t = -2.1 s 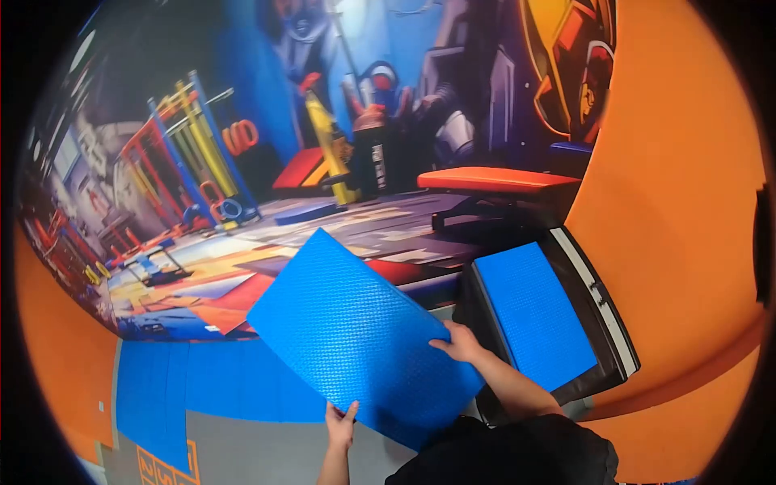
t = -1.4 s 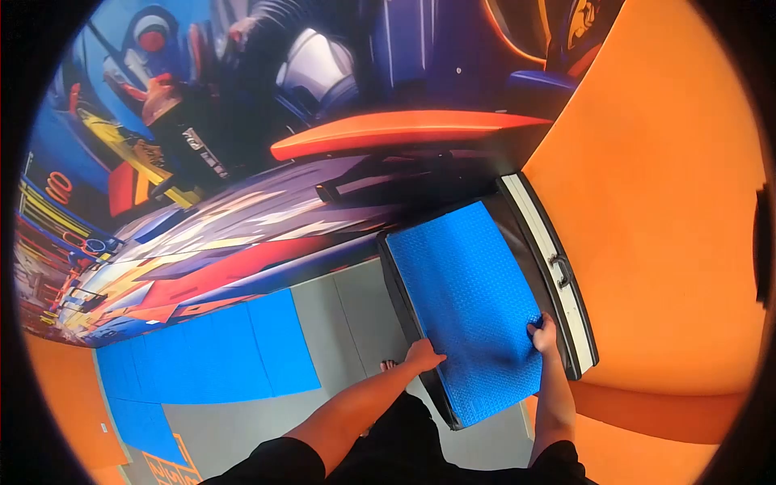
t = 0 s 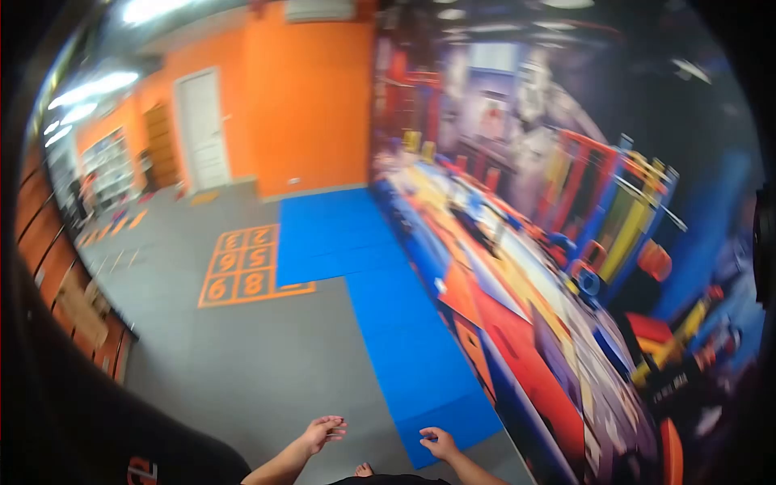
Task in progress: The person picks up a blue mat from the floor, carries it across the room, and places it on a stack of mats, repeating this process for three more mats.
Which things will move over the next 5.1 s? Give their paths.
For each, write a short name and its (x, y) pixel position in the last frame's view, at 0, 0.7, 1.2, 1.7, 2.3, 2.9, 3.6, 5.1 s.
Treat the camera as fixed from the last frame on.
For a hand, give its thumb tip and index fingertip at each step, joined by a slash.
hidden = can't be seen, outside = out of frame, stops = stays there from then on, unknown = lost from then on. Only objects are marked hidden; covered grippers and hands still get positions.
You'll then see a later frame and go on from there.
blue folding foam mat: (310, 236) (310, 236) (310, 236) (310, 236) (310, 236) (310, 236) (311, 291) (305, 299)
left hand: (338, 420)/(342, 420) (293, 321)/(298, 323) (272, 273)/(278, 275) (284, 207)/(288, 209) (281, 195)/(283, 198) (278, 260)/(278, 263) (296, 278)/(297, 283) (294, 276)/(295, 281)
right hand: (420, 440)/(421, 433) (356, 319)/(355, 316) (335, 256)/(334, 257) (336, 215)/(336, 218) (336, 200)/(335, 203) (329, 247)/(330, 250) (333, 261)/(339, 263) (325, 261)/(330, 260)

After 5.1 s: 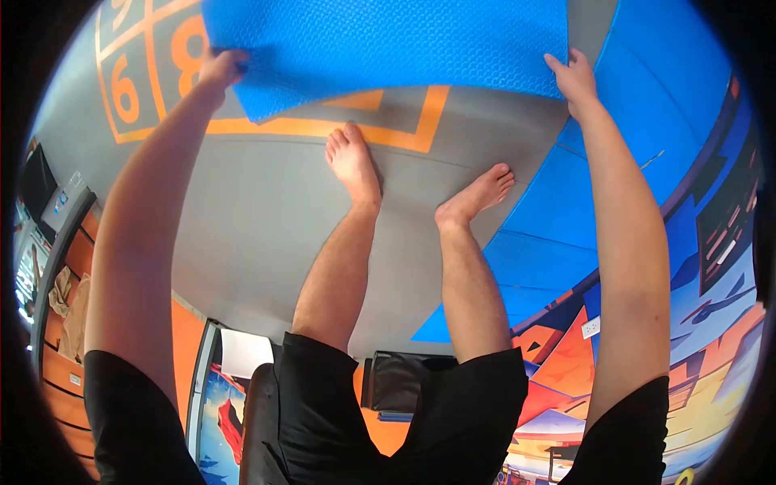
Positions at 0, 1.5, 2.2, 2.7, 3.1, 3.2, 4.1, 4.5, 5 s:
blue folding foam mat: (394, 46) (444, 58) (360, 58) hidden hidden hidden outside outside (370, 478)
left hand: (356, 128)/(358, 136) (283, 7)/outside (378, 151)/(374, 113) unknown
right hand: (545, 54)/(564, 52) (577, 117)/(590, 116) (556, 123)/(582, 78) unknown

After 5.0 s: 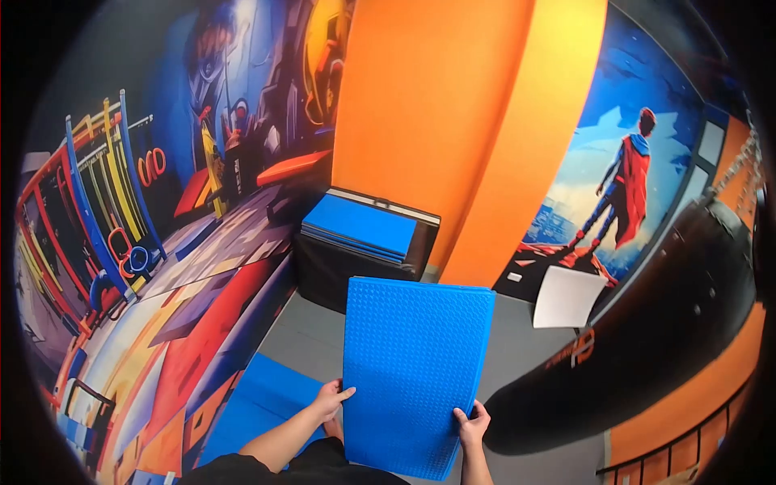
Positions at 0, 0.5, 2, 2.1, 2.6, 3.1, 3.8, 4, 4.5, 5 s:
blue folding foam mat: (412, 376) (397, 245) (354, 206) (349, 219) (359, 203) hidden hidden hidden hidden hidden
left hand: (355, 389)/(355, 381) (373, 287)/(372, 285) (360, 239)/(348, 244) (363, 257)/(353, 259) (457, 356)/(452, 362) (412, 339)/(406, 341) (336, 362)/(329, 363) (316, 360)/(310, 361) (308, 333)/(305, 336) (313, 338)/(314, 341)
right hand: (455, 410)/(464, 401) (446, 271)/(456, 259) (367, 203)/(367, 198) (366, 204)/(366, 200) (384, 267)/(377, 269) (350, 294)/(344, 299) (294, 309)/(290, 313) (281, 309)/(277, 314) (247, 321)/(247, 323) (249, 332)/(251, 333)

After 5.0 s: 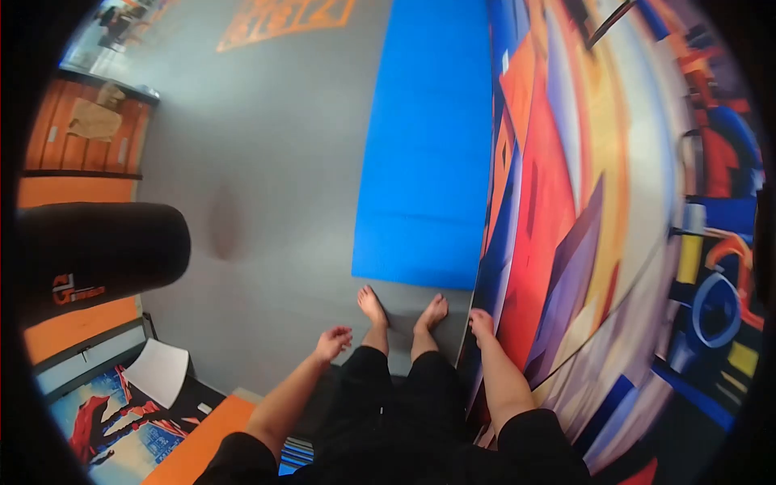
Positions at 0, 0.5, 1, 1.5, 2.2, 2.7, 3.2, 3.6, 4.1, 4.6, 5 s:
blue folding foam mat: (427, 158) (427, 158) (416, 263) (405, 254) (407, 224) (420, 239) (402, 264) (391, 247) (411, 238) (423, 241) (412, 253)
left hand: (349, 335)/(350, 331) (360, 252)/(356, 252) (370, 281)/(372, 285) (340, 261)/(337, 257) (344, 232)/(339, 228) (372, 277)/(372, 282) (371, 280)/(374, 284) (317, 266)/(317, 262) (343, 220)/(333, 213) (394, 263)/(386, 263) (387, 255)/(384, 253)
right hand: (471, 311)/(469, 311) (455, 262)/(473, 259) (465, 255)/(479, 250) (460, 290)/(466, 283) (472, 223)/(478, 218) (463, 222)/(476, 226) (453, 252)/(459, 249) (459, 280)/(471, 275) (456, 255)/(462, 252) (460, 246)/(473, 233) (438, 237)/(445, 227)

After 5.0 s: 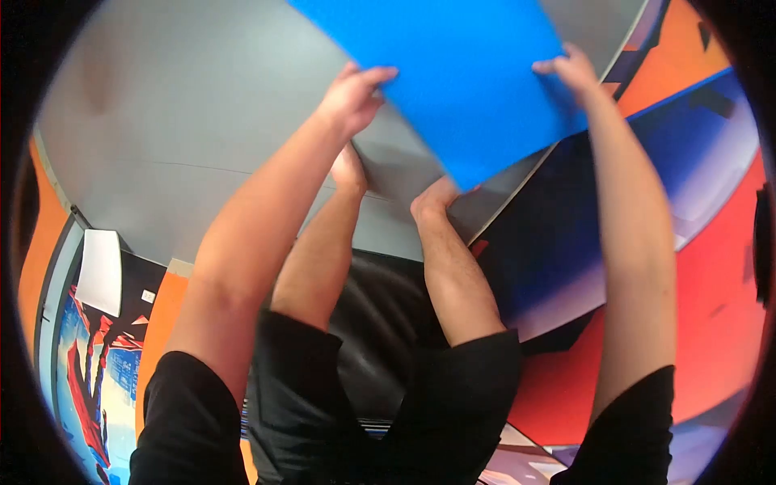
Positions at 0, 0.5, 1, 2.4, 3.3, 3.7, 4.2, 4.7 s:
blue folding foam mat: (461, 75) hidden hidden outside outside hidden hidden hidden

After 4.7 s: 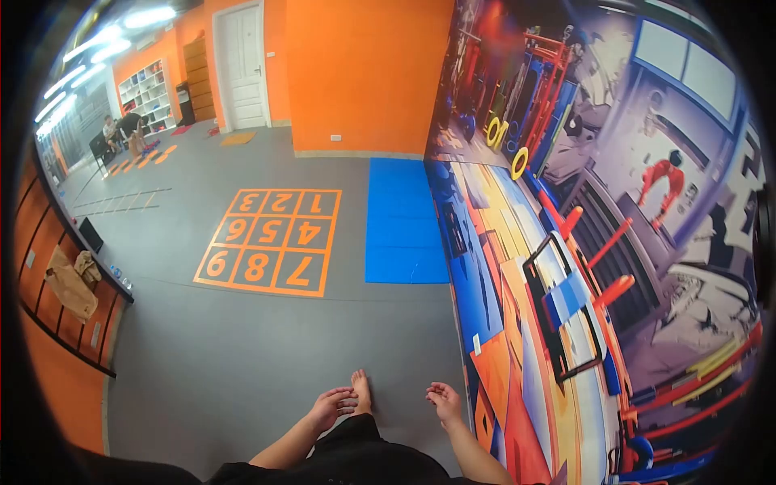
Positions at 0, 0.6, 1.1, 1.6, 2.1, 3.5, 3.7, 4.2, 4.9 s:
torn blue folding foam mat: (404, 218) (404, 218) (404, 218) (404, 218) (407, 274) (400, 242) (403, 252) (402, 270) (395, 255)
left hand: (345, 392)/(352, 389) (398, 248)/(400, 250) (397, 222)/(397, 225) (376, 245)/(377, 250) (382, 269)/(380, 274) (370, 225)/(364, 223) (369, 224)/(363, 224) (382, 269)/(383, 275) (358, 238)/(355, 236)
right hand: (431, 392)/(432, 384) (473, 282)/(475, 278) (460, 233)/(460, 234) (441, 252)/(443, 252) (432, 258)/(443, 253) (447, 238)/(452, 232) (440, 228)/(444, 225) (432, 254)/(435, 255) (436, 241)/(439, 239)

